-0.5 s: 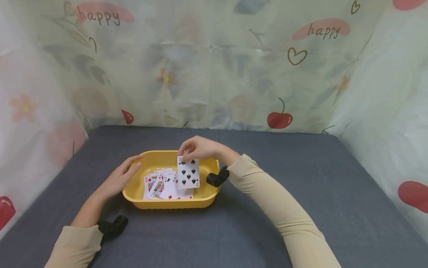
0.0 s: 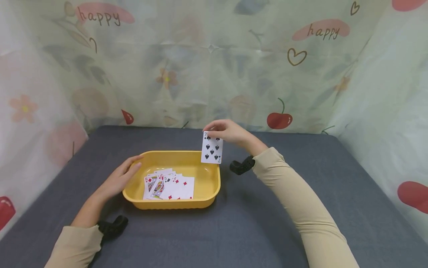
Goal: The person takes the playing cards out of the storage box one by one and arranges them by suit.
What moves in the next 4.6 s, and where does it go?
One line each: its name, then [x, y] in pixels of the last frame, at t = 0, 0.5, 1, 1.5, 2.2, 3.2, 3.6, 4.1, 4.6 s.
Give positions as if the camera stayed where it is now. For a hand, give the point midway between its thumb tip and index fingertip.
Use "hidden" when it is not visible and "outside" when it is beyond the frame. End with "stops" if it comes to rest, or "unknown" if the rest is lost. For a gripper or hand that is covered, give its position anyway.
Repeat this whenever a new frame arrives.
seven of spades card: [212, 148] [229, 142] [228, 148] [226, 148] [226, 154] stops
right hand: [206, 133] [227, 129] [228, 136] [227, 137] [226, 136] [187, 144] [175, 158] [176, 172] [178, 179]

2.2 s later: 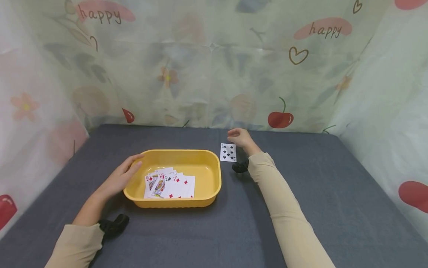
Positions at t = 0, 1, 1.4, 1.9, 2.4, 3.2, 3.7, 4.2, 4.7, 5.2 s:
four of diamonds card: [183, 188] [183, 188] [183, 188] [183, 188] [183, 188] [174, 184] [182, 166] [206, 150] [230, 144] [245, 144]
right hand: [226, 135] [188, 143] [176, 157] [177, 171] [179, 178] [179, 172] [185, 153] [206, 137] [229, 130] [245, 133]

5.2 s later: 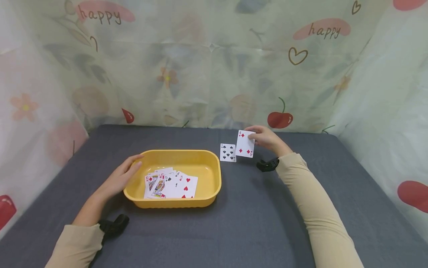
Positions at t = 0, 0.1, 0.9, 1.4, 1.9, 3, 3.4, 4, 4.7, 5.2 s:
four of diamonds card: [245, 144] [247, 145] [248, 150] [248, 152] stops
right hand: [245, 134] [248, 135] [250, 142] [249, 143] [251, 144] [200, 143] [182, 156] [179, 170] [186, 179] [187, 179]

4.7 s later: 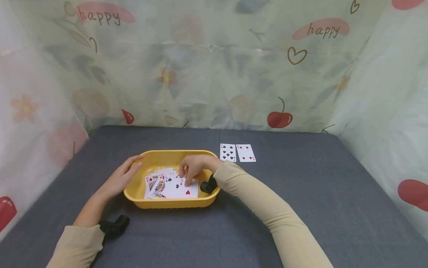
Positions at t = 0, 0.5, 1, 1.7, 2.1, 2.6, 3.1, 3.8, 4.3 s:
three of hearts card: [188, 188] [188, 187] [188, 181] [214, 158] [231, 151] [256, 145] [268, 147] [267, 150] [265, 151]
right hand: [186, 180] [187, 179] [184, 168] [206, 145] [227, 139] [252, 137] [266, 139] [267, 143] [265, 144]

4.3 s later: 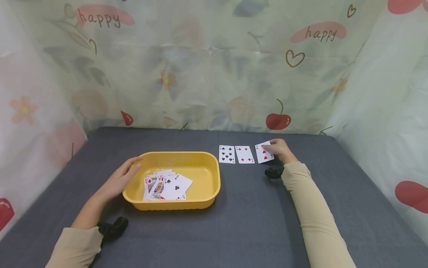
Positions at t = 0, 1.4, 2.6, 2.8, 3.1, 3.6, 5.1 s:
ace of clubs card: [177, 188] [177, 188] [177, 188] [177, 188] [176, 189] [180, 190] [203, 157]
right hand: [264, 145] [233, 139] [173, 175] [172, 179] [171, 184] [177, 187] [207, 148]

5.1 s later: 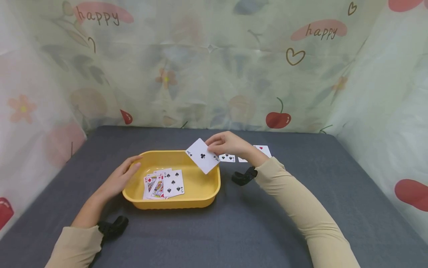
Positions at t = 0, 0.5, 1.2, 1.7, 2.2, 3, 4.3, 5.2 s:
ace of clubs card: [203, 156] [224, 149] [262, 143] [280, 146] [283, 152] stops
right hand: [207, 147] [229, 142] [265, 138] [283, 141] [288, 147] [273, 140] [178, 159] [174, 175]

